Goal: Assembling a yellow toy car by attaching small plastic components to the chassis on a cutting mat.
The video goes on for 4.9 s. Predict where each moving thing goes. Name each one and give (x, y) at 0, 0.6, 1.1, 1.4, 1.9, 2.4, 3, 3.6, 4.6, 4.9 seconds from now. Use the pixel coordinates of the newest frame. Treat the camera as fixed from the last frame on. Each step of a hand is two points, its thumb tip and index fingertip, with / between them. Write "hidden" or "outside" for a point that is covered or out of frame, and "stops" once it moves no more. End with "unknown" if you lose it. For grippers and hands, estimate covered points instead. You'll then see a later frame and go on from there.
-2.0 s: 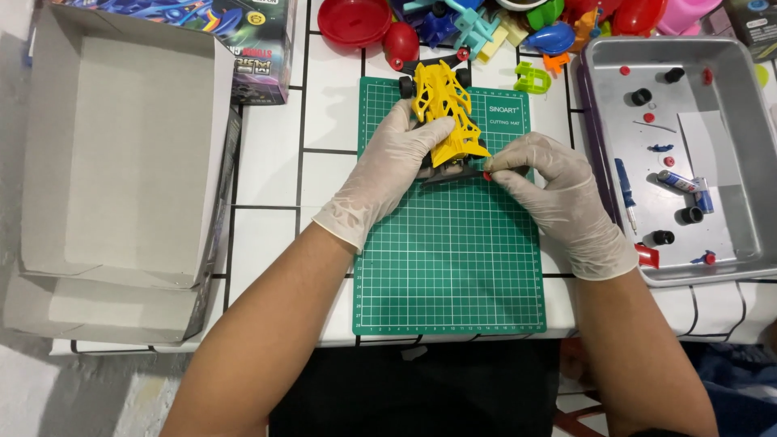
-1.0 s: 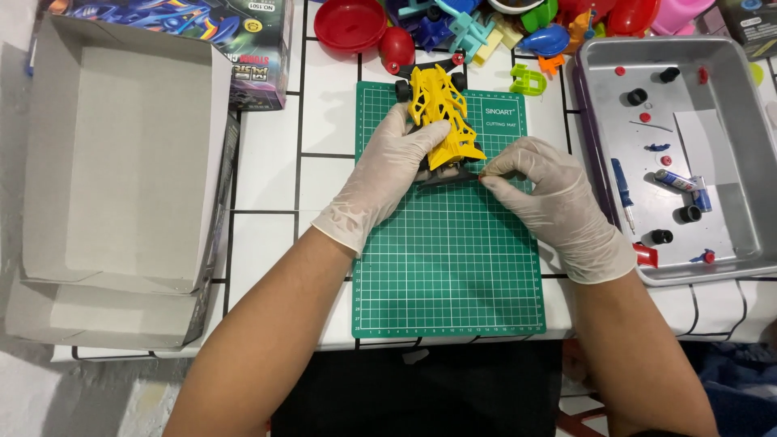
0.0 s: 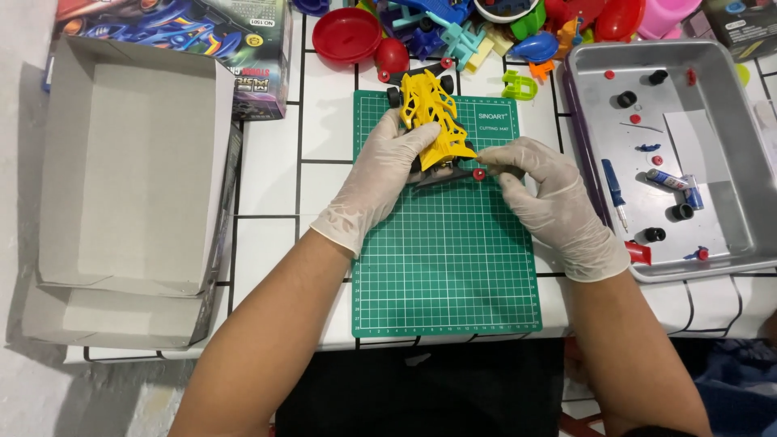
yellow toy car: (431, 120) (431, 120) (429, 118) (428, 114) (426, 111) (422, 108) (413, 98) stops
small red guide roller: (657, 160) (657, 160) (657, 160) hidden hidden hidden (458, 172) (454, 170) (447, 169) (447, 163)
left hand: (446, 121)/(433, 110) (446, 121)/(433, 108) (443, 120)/(429, 104) (442, 116)/(429, 101) (431, 119)/(433, 102) (430, 115)/(427, 101) (435, 109)/(417, 101) stops
right hand: (497, 168)/(476, 159) (511, 163)/(495, 149) (494, 156)/(506, 162) (581, 121)/(582, 118) (653, 156)/(662, 162) (657, 118)/(661, 110) (446, 180)/(448, 156) (449, 178)/(453, 157) (446, 175)/(446, 155) (441, 175)/(449, 153)

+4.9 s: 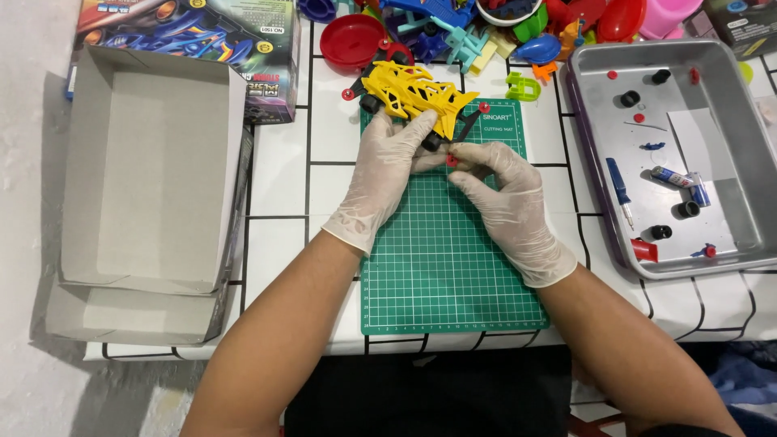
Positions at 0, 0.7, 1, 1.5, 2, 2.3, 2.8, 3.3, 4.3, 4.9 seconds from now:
left hand: (439, 108)/(423, 103) (434, 105)/(419, 100) (433, 105)/(419, 101) (437, 105)/(422, 101) (433, 110)/(426, 102) (434, 111)/(427, 100) (434, 112)/(427, 101) (428, 93)/(418, 87) (427, 105)/(415, 88) (428, 104)/(419, 88)
right hand: (445, 171)/(453, 150) (457, 170)/(477, 161) (469, 166)/(483, 157) (543, 140)/(552, 147) (688, 197)/(661, 188) (672, 185)/(663, 180) (669, 181)/(659, 179) (494, 138)/(494, 124) (462, 122)/(466, 123) (468, 120)/(468, 122)

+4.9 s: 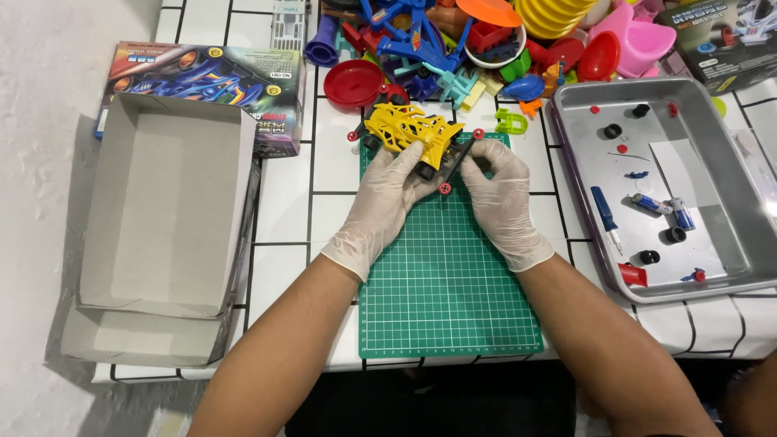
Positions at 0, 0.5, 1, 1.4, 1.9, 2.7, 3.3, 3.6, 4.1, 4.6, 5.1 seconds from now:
left hand: (421, 140)/(414, 125) (424, 142)/(407, 127) (430, 147)/(406, 129) (429, 148)/(405, 128) (432, 147)/(404, 127) (436, 149)/(404, 125) (432, 149)/(400, 124) (434, 148)/(399, 125) (435, 150)/(401, 124) (434, 150)/(402, 122) (426, 147)/(398, 125)
right hand: (460, 153)/(460, 155) (455, 178)/(458, 176) (450, 182)/(450, 182) (450, 183)/(448, 182) (451, 185)/(449, 183) (448, 186)/(449, 184) (446, 187)/(443, 181) (445, 187)/(444, 181) (444, 187)/(447, 185) (447, 190)/(448, 179) (467, 209)/(460, 201)

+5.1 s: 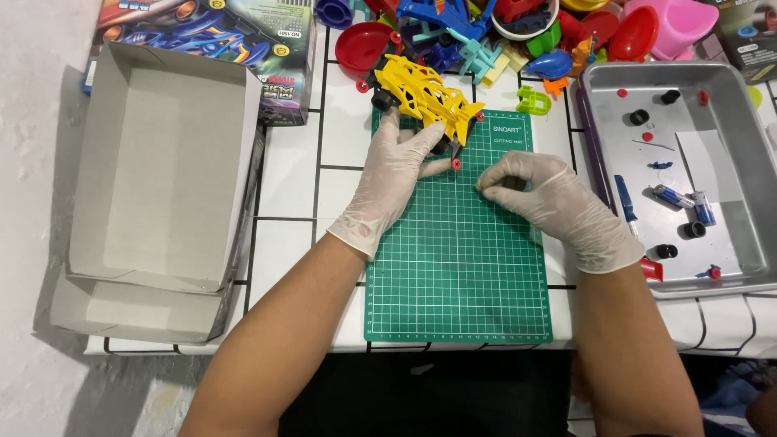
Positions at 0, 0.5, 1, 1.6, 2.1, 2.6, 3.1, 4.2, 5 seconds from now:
yellow toy car: (425, 97) (424, 97) (426, 98) (436, 101) stops
right hand: (482, 192)/(476, 183) (476, 207)/(473, 196) (482, 166)/(483, 162) (467, 168)/(470, 165) (464, 172)/(467, 166) (465, 169)/(465, 167) (465, 170)/(466, 168) (464, 176)/(464, 170) (464, 174)/(465, 163)

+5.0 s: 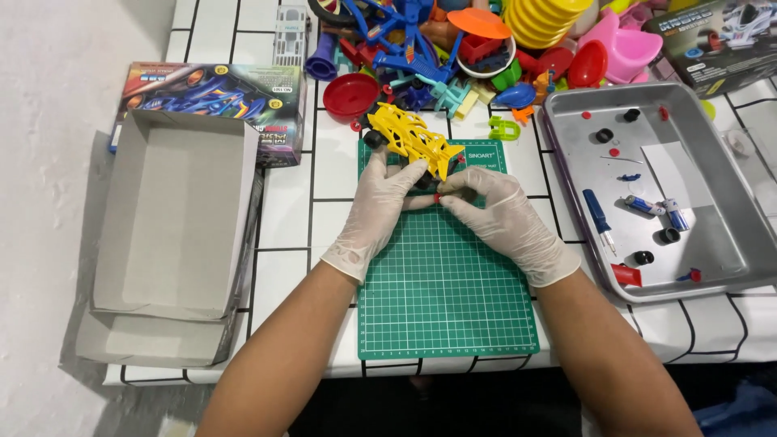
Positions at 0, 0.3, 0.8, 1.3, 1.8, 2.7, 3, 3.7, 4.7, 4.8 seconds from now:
yellow toy car: (413, 141) (414, 140) (424, 149) (425, 149) (432, 152) (444, 171) (444, 173) (454, 174) (452, 163) (445, 167)
small red guide roller: (437, 198) (435, 200) (440, 209) (439, 210) (429, 217) (413, 227) (415, 228) (423, 235) (423, 228) (418, 235)
left hand: (430, 159)/(402, 134) (423, 156)/(404, 134) (434, 168)/(418, 140) (435, 169)/(421, 141) (433, 170)/(429, 144) (444, 179)/(440, 168) (451, 181)/(443, 174) (465, 199)/(455, 174) (465, 181)/(450, 158) (461, 184)/(444, 161)
right hand: (442, 198)/(441, 188) (486, 165)/(477, 153) (475, 171)/(474, 163) (474, 173)/(476, 172) (497, 144)/(489, 137) (446, 181)/(446, 165) (445, 180)/(448, 163) (449, 179)/(444, 165) (452, 178)/(456, 144) (449, 182)/(449, 147)

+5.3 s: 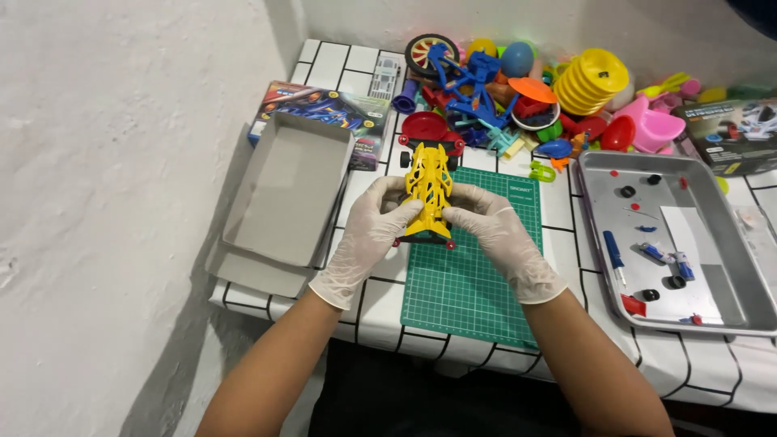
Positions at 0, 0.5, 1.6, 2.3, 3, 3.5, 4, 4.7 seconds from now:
yellow toy car: (429, 188) (315, 171) (300, 176) (282, 208) stops
small red guide roller: (396, 243) hidden hidden (248, 242) stops
sticker sheet with white backing: (687, 235) (687, 235) (687, 235) (687, 235) (674, 224) (671, 222) (703, 211) (530, 217)
left hand: (425, 200)/(412, 182) (308, 180)/(299, 159) (286, 178)/(278, 158) (467, 185)/(465, 159) (649, 270)/(659, 246) (644, 272)/(654, 251) (650, 265)/(660, 250) (529, 210)/(526, 212)
right hand: (431, 214)/(434, 187) (333, 193)/(333, 170) (322, 201)/(324, 181) (724, 229)/(728, 226) (651, 227)/(691, 221) (662, 230)/(681, 222) (731, 217)/(717, 227) (544, 221)/(546, 226)

